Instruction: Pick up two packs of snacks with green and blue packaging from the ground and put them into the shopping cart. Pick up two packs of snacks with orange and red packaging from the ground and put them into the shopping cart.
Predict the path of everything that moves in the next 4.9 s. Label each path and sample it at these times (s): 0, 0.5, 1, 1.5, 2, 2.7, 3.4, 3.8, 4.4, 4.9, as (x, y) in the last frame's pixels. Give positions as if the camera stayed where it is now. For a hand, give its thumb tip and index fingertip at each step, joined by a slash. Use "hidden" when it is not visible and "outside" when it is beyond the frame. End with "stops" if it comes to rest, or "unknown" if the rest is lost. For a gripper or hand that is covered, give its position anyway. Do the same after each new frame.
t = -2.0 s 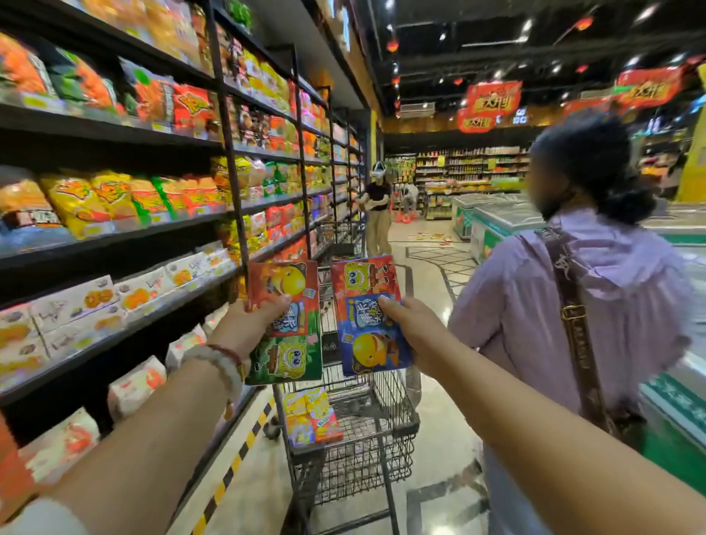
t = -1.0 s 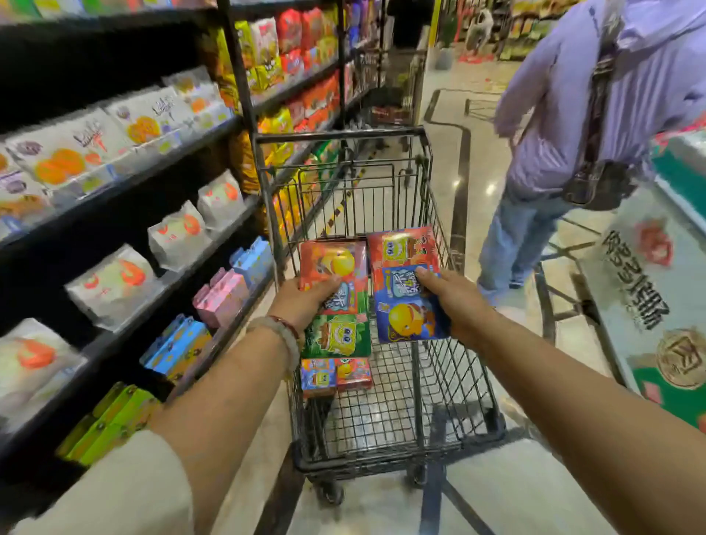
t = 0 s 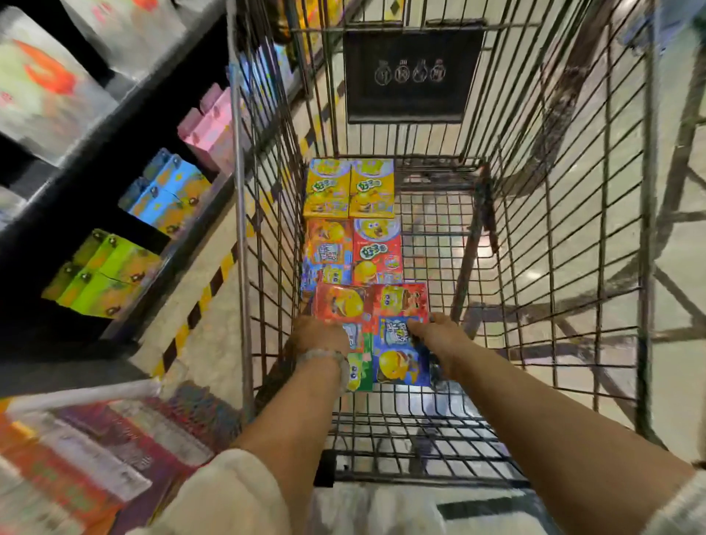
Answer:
red and green snack box: (345, 335) (336, 338) (334, 334) (320, 334) (299, 388) hidden hidden hidden hidden hidden
red and blue snack box: (400, 333) (391, 338) (383, 336) (375, 344) (371, 388) hidden hidden hidden hidden hidden
left hand: (329, 321)/(305, 322) (321, 337)/(302, 324) (323, 344)/(295, 309) (336, 354)/(327, 328) (352, 182)/(356, 146) unknown
right hand: (409, 323)/(408, 328) (399, 324)/(405, 327) (398, 334)/(402, 326) (393, 345)/(397, 332) (387, 215)/(388, 176) unknown

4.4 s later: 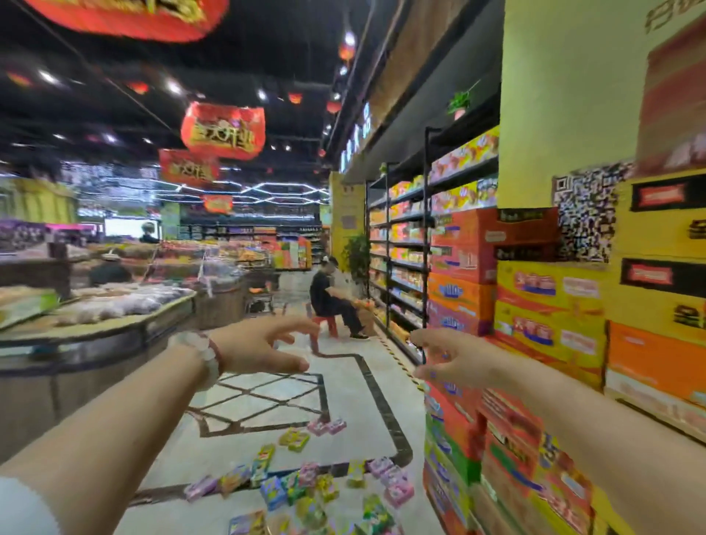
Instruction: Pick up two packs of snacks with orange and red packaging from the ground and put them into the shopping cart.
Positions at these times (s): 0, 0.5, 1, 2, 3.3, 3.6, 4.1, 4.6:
orange snack box: hidden hidden outside outside (267, 504) (259, 408) (276, 265) (304, 256)
red snack box: hidden hidden (291, 420) outside (302, 497) (303, 414) (310, 268) (340, 257)
left hand: (320, 371)/(332, 332) (289, 345)/(293, 324) (271, 364)/(274, 351) outside (270, 504)/(263, 505) (259, 413)/(257, 413) (280, 265)/(279, 263) (316, 253)/(317, 252)
right hand: (413, 367)/(402, 330) (334, 336)/(329, 320) (299, 368)/(296, 358) (306, 534)/(298, 523) (292, 488)/(295, 483) (299, 408)/(298, 409) (314, 264)/(318, 262) (349, 249)/(358, 249)

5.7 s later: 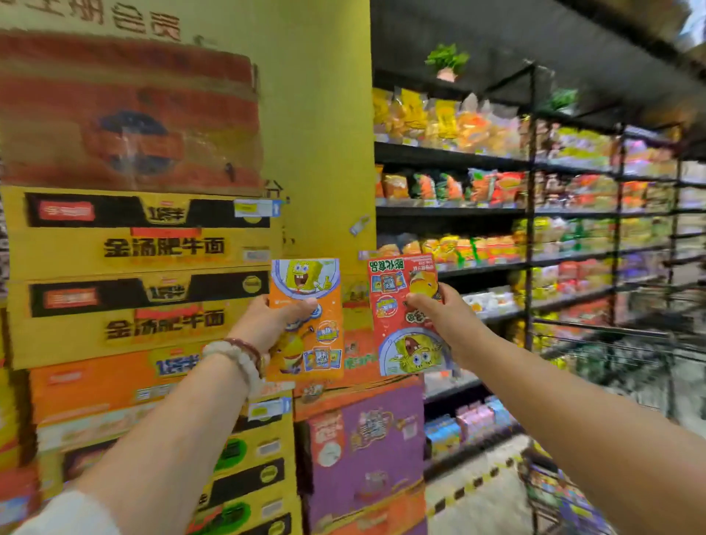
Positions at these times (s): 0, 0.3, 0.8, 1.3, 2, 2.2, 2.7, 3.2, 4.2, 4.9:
orange snack box: (304, 319) (433, 301) (548, 317) (567, 348) (571, 416) (568, 429) (571, 409) (563, 440) (557, 433) (557, 405)
red snack box: (408, 314) (520, 310) (631, 328) (624, 348) (616, 409) (614, 421) (605, 418) (595, 454) (583, 447) (581, 421)
left hand: (335, 293)/(313, 297) (449, 286)/(437, 283) (564, 303)/(557, 303) (579, 338)/(571, 339) (577, 405)/(562, 413) (572, 416)/(554, 425) (574, 402)/(554, 402) (559, 435)/(547, 437) (565, 443)/(554, 433) (576, 404)/(568, 400)
right hand: (412, 290)/(421, 287) (517, 291)/(528, 290) (629, 311)/(642, 312) (622, 338)/(634, 342) (614, 400)/(620, 406) (611, 411)/(616, 418) (603, 410)/(606, 417) (596, 448)/(604, 453) (583, 449)/(586, 454) (585, 417)/(587, 416)

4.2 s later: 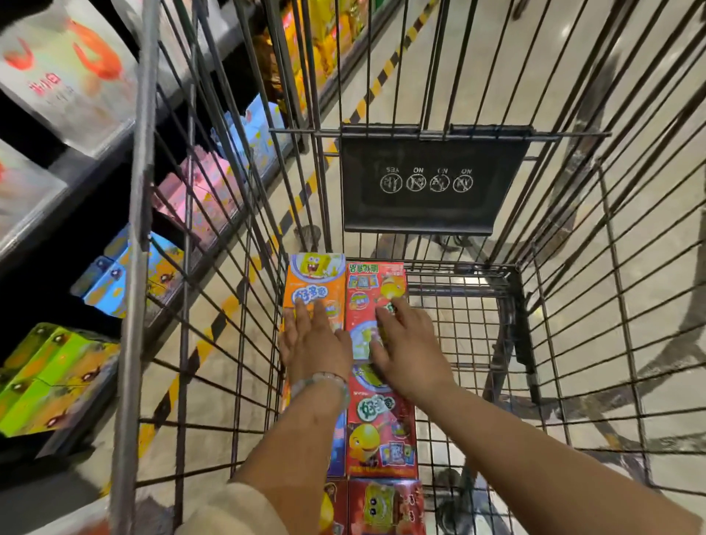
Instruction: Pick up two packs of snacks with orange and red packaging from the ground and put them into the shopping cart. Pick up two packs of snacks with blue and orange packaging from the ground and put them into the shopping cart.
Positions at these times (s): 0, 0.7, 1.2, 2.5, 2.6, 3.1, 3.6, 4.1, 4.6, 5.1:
orange snack box: (314, 308) (294, 284) hidden hidden hidden hidden hidden hidden hidden hidden
left hand: (335, 323)/(311, 290) (359, 264)/(332, 229) unknown
right hand: (376, 336)/(382, 317) (387, 308)/(390, 264) unknown

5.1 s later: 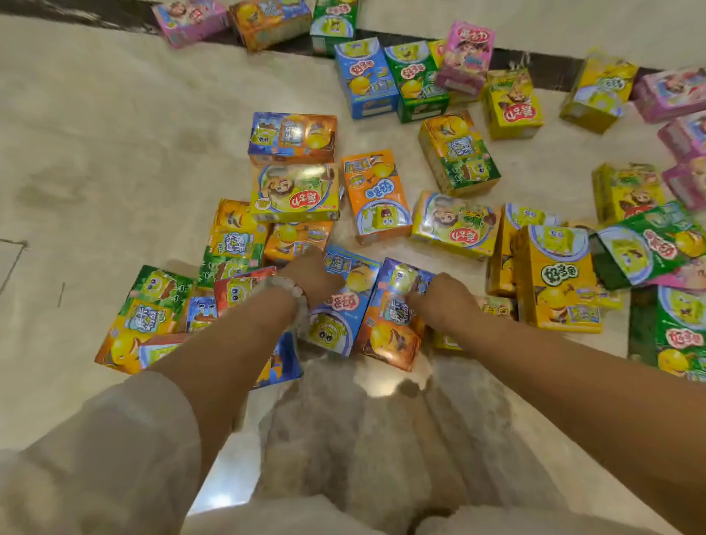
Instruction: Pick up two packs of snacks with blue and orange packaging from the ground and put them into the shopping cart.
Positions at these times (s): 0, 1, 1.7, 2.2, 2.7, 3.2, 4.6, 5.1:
light blue snack box: (340, 300) (351, 262) hidden hidden hidden hidden hidden hidden
blue and orange snack box: (396, 313) (418, 261) hidden hidden hidden hidden hidden hidden
left hand: (340, 274)/(329, 265) (362, 257)/(336, 252) unknown
right hand: (408, 289)/(425, 305) (416, 250)/(440, 241) unknown

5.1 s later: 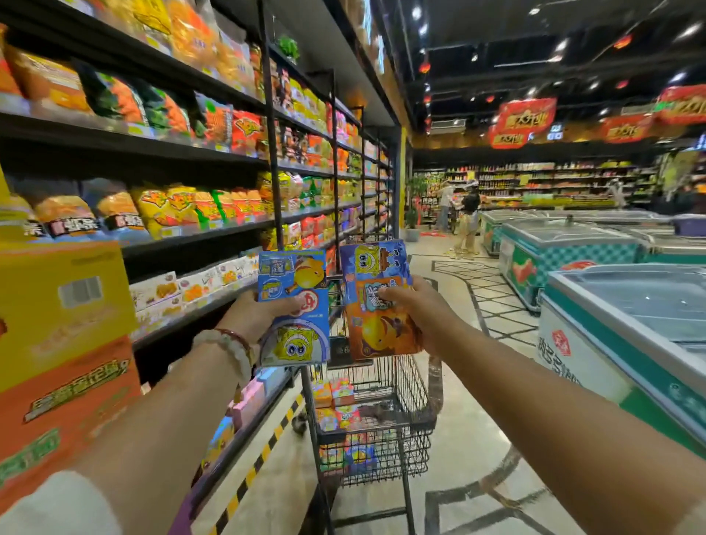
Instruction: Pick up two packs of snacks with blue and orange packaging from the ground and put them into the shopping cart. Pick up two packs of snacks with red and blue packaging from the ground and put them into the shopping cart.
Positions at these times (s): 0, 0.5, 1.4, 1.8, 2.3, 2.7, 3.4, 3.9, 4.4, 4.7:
light blue snack box: (293, 307) (328, 280) (341, 302) (336, 352) (331, 399) (329, 408) (325, 392) (325, 392) hidden hidden
blue and orange snack box: (381, 299) (379, 278) (371, 301) (362, 356) (354, 396) (350, 404) (347, 391) (347, 391) hidden hidden
left hand: (306, 298)/(302, 295) (336, 277)/(325, 278) (343, 307)/(341, 306) (340, 354)/(329, 357) (326, 397)/(318, 402) (327, 411)/(322, 406) (336, 389)/(331, 385) (326, 302)/(322, 295) (309, 233)/(310, 226) (304, 222)/(303, 213)
right hand: (380, 290)/(384, 282) (376, 274)/(382, 272) (369, 302)/(373, 302) (359, 357)/(366, 360) (350, 397)/(357, 402) (353, 404)/(360, 410) (353, 392)/(355, 391) (345, 306)/(346, 303) (333, 239)/(331, 232) (330, 227)/(324, 218)

